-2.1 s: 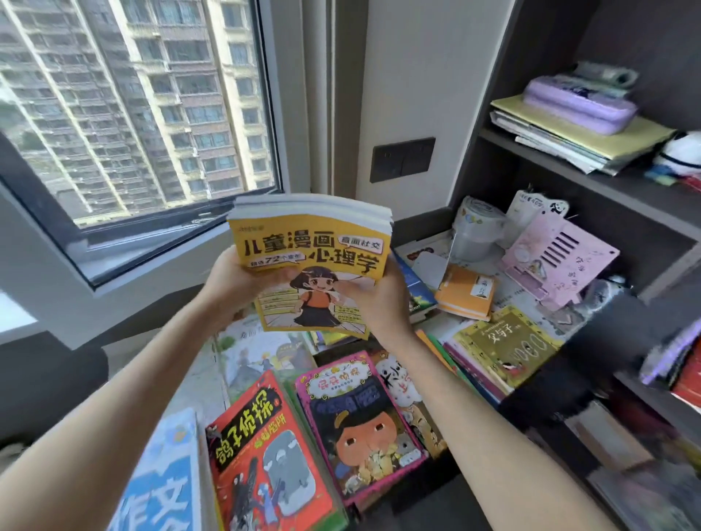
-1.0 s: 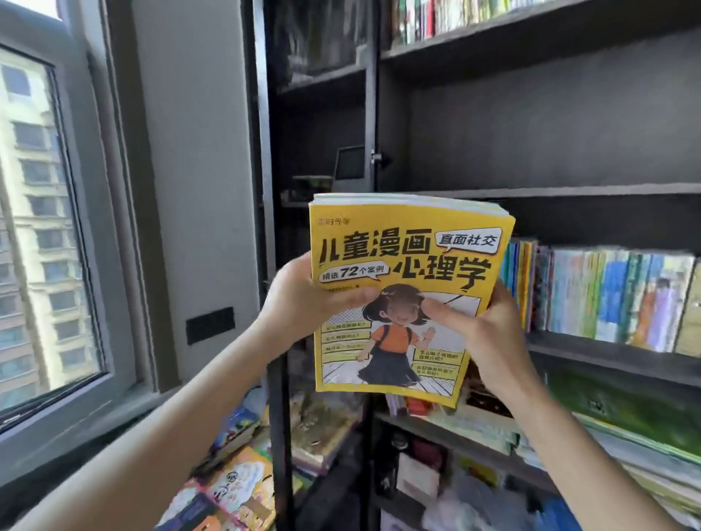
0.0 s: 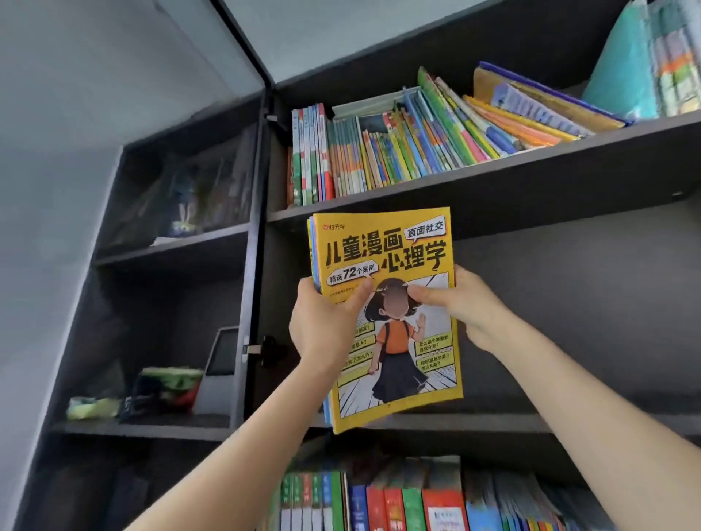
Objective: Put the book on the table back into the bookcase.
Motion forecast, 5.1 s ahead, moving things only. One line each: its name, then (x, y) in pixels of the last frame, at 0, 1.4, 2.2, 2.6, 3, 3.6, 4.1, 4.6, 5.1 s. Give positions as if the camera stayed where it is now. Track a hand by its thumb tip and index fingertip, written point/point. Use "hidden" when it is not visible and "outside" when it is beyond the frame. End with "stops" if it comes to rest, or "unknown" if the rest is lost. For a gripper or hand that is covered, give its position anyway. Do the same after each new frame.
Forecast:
yellow-covered comic psychology book set: (387, 315) (407, 331) (380, 331) (369, 332) (367, 333) (362, 306) (403, 294) (445, 369) (369, 323)
purple book: hidden (407, 334) (372, 333) (360, 332) (349, 334) (347, 319) (382, 309) (445, 393) (445, 393)
yellow and blue Thirty-Six Stratagems comic book: hidden (367, 329) (354, 331) (347, 333) (339, 335) (327, 333) stops
left hand: (367, 278)/(335, 284) (385, 321)/(383, 310) (368, 324)/(369, 311) (360, 325)/(362, 312) (350, 325)/(349, 312) (343, 329)/(332, 311) (345, 331)/(335, 312) stops
right hand: (406, 290)/(412, 272) (369, 373)/(376, 313) (364, 342)/(363, 324) (352, 343)/(349, 320) (357, 340)/(373, 281) (354, 325)/(359, 294) (459, 341)/(438, 315) (463, 349)/(426, 354) (379, 308)/(384, 291)

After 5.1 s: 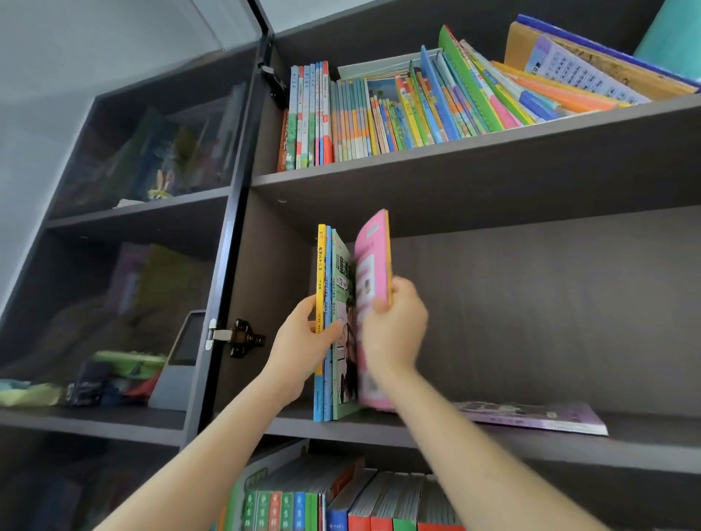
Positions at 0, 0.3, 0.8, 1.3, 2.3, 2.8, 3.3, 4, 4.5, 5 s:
yellow-covered comic psychology book set: (373, 307) (343, 321) (350, 319) (404, 279) (519, 409) stops
purple book: (526, 415) (526, 415) (526, 415) (526, 415) (469, 416) (466, 412) (420, 318) (317, 330) (295, 316) (294, 325)
yellow and blue Thirty-Six Stratagems comic book: (320, 322) (311, 323) (321, 322) (340, 325) (346, 317) (310, 320) (324, 326) (299, 329) (280, 316) (272, 332)
left hand: (340, 317)/(331, 295) (333, 314)/(322, 295) (324, 306)/(335, 305) (329, 309)/(323, 311) (326, 303)/(322, 303) (294, 305)/(289, 305) (306, 310)/(304, 310) (311, 322)/(306, 313) (287, 323)/(278, 315) (275, 298)/(272, 296)
right hand: (381, 296)/(387, 275) (336, 303)/(342, 300) (317, 338)/(339, 292) (413, 283)/(419, 256) (436, 461)/(479, 443) (447, 409)/(477, 414) (426, 276)/(438, 297) (307, 400)/(310, 363) (266, 391)/(279, 352) (250, 395)/(291, 332)

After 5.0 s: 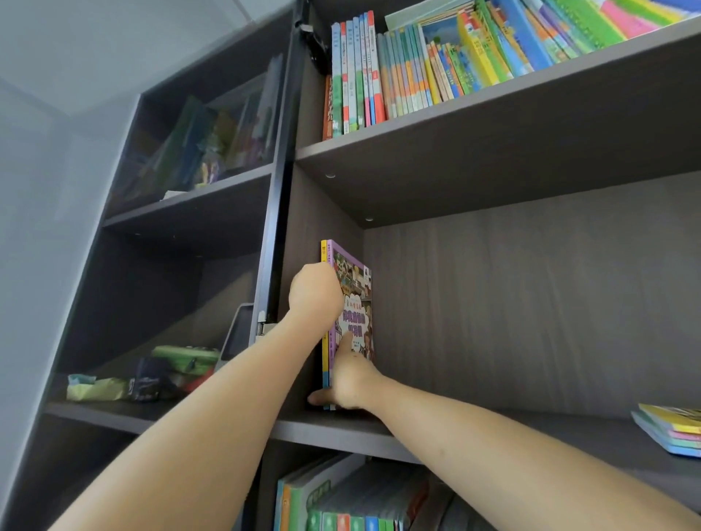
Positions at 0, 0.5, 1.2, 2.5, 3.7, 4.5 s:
yellow-covered comic psychology book set: (671, 427) (671, 427) outside (436, 293) (359, 316) (412, 448)
left hand: (328, 287)/(324, 285) (396, 317)/(383, 330) (678, 403)/(611, 417) (458, 262)/(442, 257) (343, 310)/(340, 311) unknown
right hand: (307, 397)/(347, 325) (437, 357)/(442, 330) outside (436, 305)/(437, 285) (333, 399)/(351, 337) unknown

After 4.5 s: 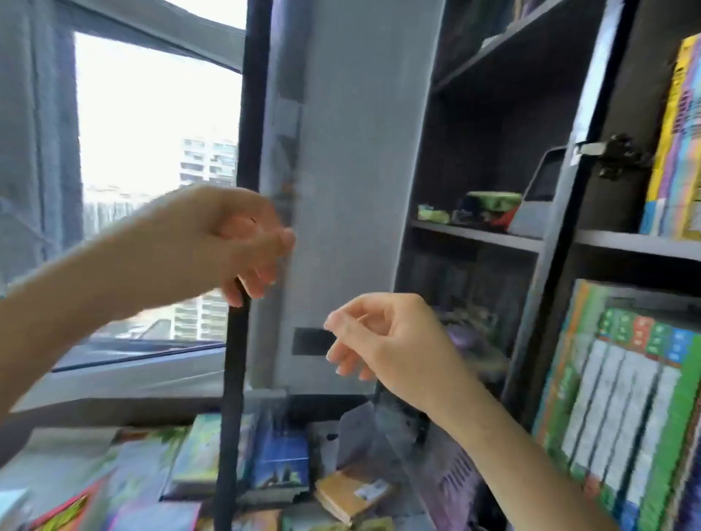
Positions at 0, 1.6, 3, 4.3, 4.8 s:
red pigeon detective book: (66, 511) (66, 511) (66, 511) outside outside
left hand: (303, 242)/(292, 258) outside outside outside outside
right hand: (329, 314)/(324, 335) outside outside outside outside/(38, 512)

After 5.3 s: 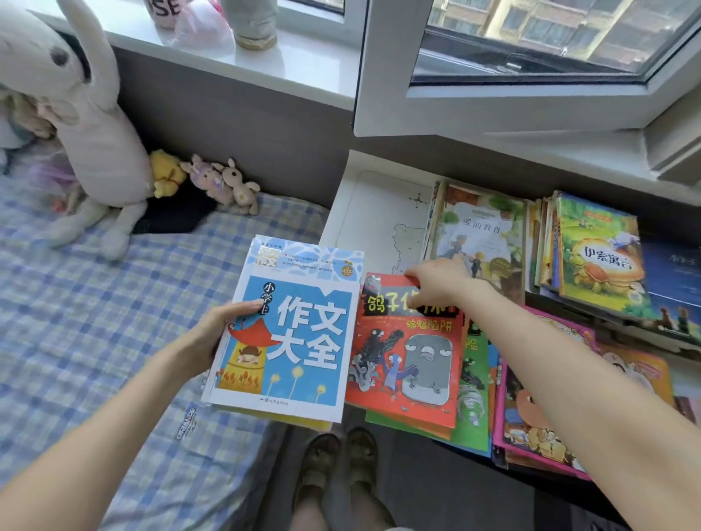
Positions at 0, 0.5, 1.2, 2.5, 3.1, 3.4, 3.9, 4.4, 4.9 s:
stack of books with blue composition book on top: (289, 331) (280, 341) (253, 363) outside hidden hidden hidden hidden hidden
red pigeon detective book: (407, 348) (384, 338) (384, 338) (384, 338) hidden hidden hidden hidden hidden
left hand: (270, 304)/(279, 317) (253, 325)/(263, 329) (222, 361)/(236, 358) outside unknown
right hand: (408, 300)/(412, 283) (336, 360)/(346, 392) (291, 395)/(296, 379) outside unknown

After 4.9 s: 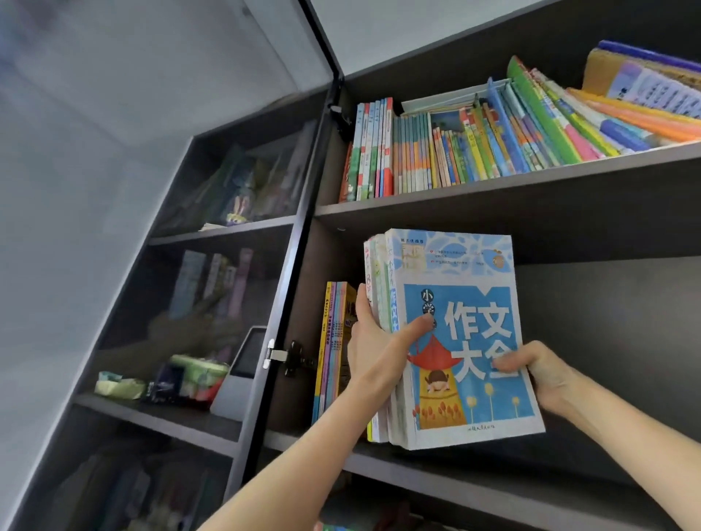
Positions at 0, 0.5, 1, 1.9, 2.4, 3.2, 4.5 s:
stack of books with blue composition book on top: (451, 339) (435, 372) (429, 368) (420, 369) (425, 368) (379, 365) (383, 366)
left hand: (435, 318)/(378, 284) (435, 348)/(364, 310) (404, 326)/(391, 332) (408, 346)/(384, 332) (401, 362)/(401, 339) (354, 345)/(346, 333) (376, 350)/(362, 345)
right hand: (505, 394)/(465, 352) (459, 399)/(456, 369) (461, 387)/(489, 320) (408, 381)/(426, 318) (410, 403)/(436, 341) (361, 396)/(407, 345) (391, 405)/(398, 360)

